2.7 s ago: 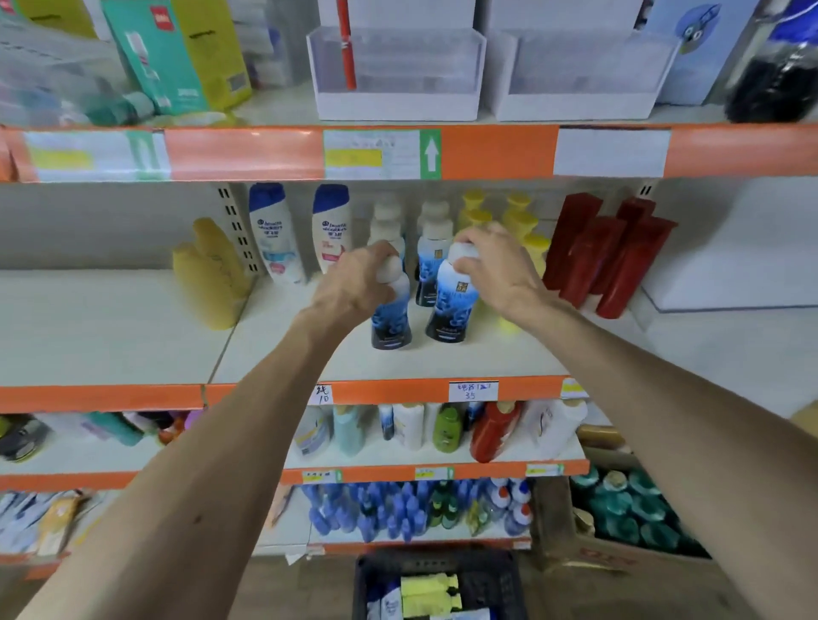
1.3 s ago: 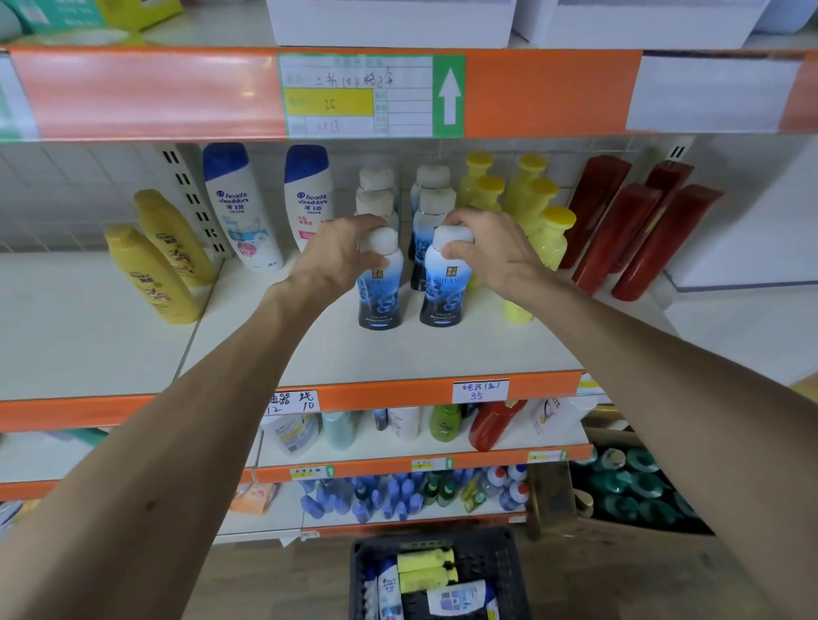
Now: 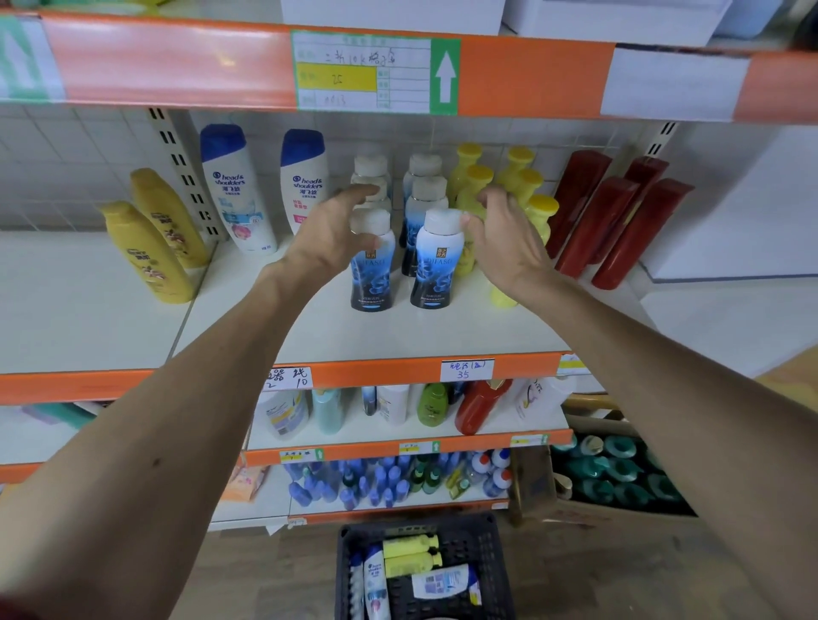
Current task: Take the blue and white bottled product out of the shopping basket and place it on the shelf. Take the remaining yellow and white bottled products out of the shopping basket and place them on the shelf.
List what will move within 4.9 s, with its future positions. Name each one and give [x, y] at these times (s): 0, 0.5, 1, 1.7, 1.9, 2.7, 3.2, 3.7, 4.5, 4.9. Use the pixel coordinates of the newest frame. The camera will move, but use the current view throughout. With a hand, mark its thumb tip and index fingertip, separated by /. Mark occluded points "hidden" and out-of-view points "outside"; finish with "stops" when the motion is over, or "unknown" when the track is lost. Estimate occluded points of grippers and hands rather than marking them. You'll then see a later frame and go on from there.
pale yellow bottle with round cap: [408, 546] [408, 546] [408, 546] [408, 546] [408, 546] [408, 546] [415, 555] [413, 561] [445, 544] [513, 428]
pale yellow bottle with round cap: [410, 565] [410, 565] [410, 565] [410, 565] [410, 565] [410, 565] [415, 590] [417, 591] [521, 595] [692, 513]
left hand: [380, 238]/[373, 189] [378, 288]/[382, 252] [476, 467]/[446, 395] outside/[403, 572] outside/[404, 585] [400, 557]/[402, 537] [410, 574]/[400, 552] [409, 577]/[399, 563] [446, 600]/[424, 586] [546, 525]/[486, 460]
right hand: [466, 212]/[481, 201] [506, 296]/[500, 268] [557, 442]/[553, 398] [456, 590]/[460, 551] [454, 592]/[451, 567] [441, 561]/[441, 551] [435, 567]/[433, 559] [437, 579]/[435, 564] [516, 547]/[513, 519] [682, 425]/[669, 368]

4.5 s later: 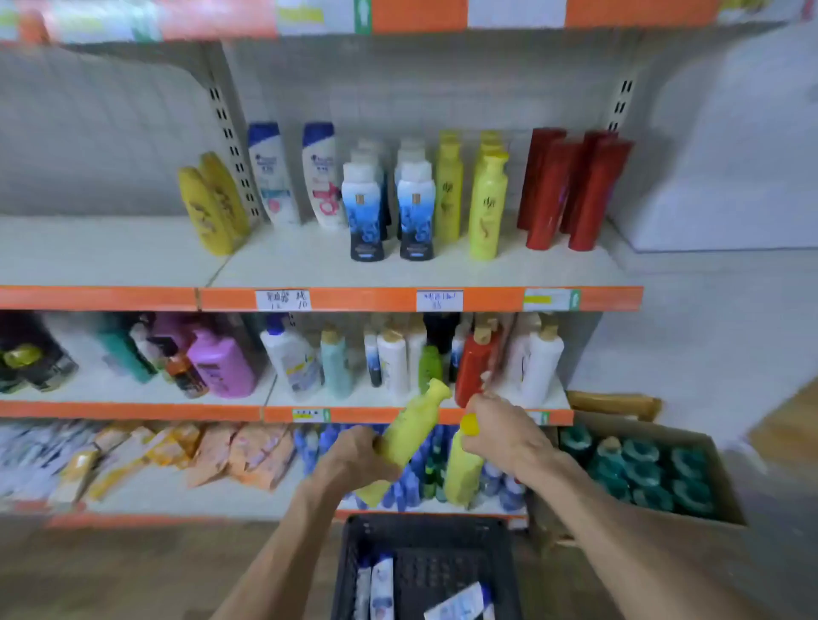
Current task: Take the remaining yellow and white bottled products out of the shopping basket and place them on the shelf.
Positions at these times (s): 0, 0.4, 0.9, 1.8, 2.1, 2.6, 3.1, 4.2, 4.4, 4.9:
pale yellow bottle with round cap: [406, 435] [413, 230] [388, 205] [445, 203] [448, 211] [455, 220] [460, 208] [454, 201] stops
pale yellow bottle with round cap: [463, 463] [529, 240] [533, 223] [528, 184] [519, 185] [515, 194] [514, 198] [512, 200] stops
left hand: [400, 472]/[383, 462] [420, 285]/[392, 264] [415, 243]/[402, 253] [460, 236]/[448, 210] [462, 237]/[445, 212] [466, 243]/[451, 218] [468, 173]/[448, 152] [459, 174]/[456, 154] [461, 177]/[458, 155] [470, 155]/[464, 121]
right hand: [468, 438]/[471, 420] [513, 207]/[520, 188] [514, 178]/[521, 166] [526, 165]/[540, 156] [518, 165]/[528, 159] [505, 180]/[517, 170] stops

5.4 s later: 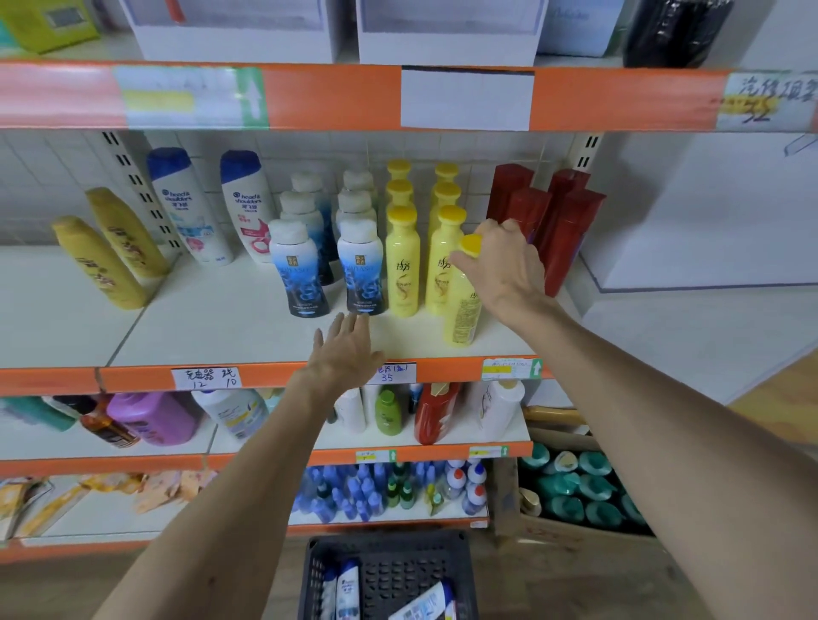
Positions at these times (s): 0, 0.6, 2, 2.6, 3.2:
left hand: [380, 350]/[361, 310] [385, 346]/[365, 316] [375, 347]/[373, 320] [368, 354]/[363, 324] [339, 389]/[353, 343]
right hand: [453, 250]/[481, 232] [452, 269]/[448, 257] [455, 266]/[464, 242] [451, 269]/[461, 240] [465, 361]/[469, 338]

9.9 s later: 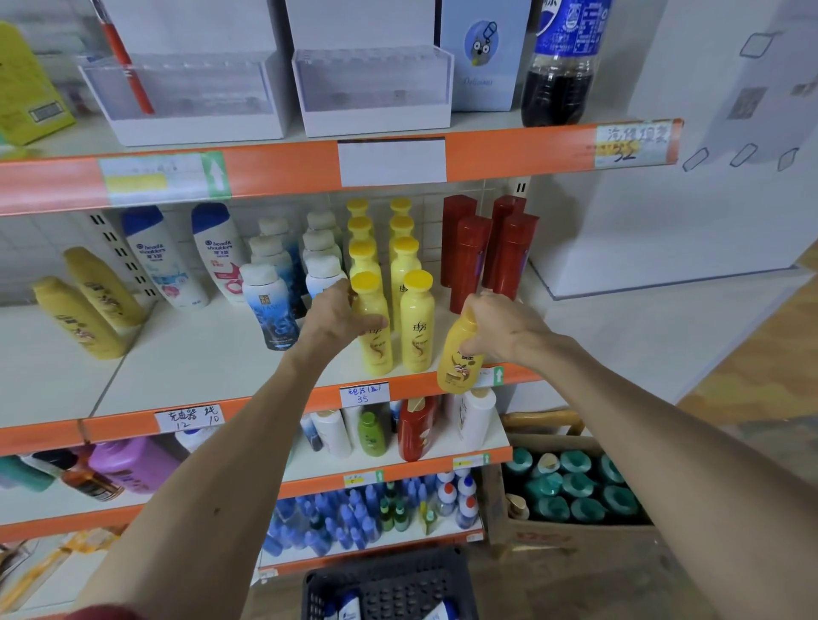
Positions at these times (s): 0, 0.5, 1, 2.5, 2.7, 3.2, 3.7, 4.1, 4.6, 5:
pale yellow bottle with round cap: [373, 325] [372, 326] [374, 327] [349, 334] stops
golden yellow shampoo bottle: [461, 353] [462, 353] [460, 357] [13, 387] [36, 375] [46, 354] [38, 359] stops
left hand: [387, 321]/[362, 297] [383, 323]/[366, 295] [389, 334]/[359, 290] outside outside outside outside outside outside [151, 464]/[147, 372]
right hand: [462, 347]/[468, 317] [461, 348]/[468, 318] [459, 354]/[463, 323] outside outside/[10, 326] [1, 345]/[27, 306] outside/[20, 313] [21, 350]/[27, 314] [77, 395]/[99, 358] [207, 446]/[242, 402]

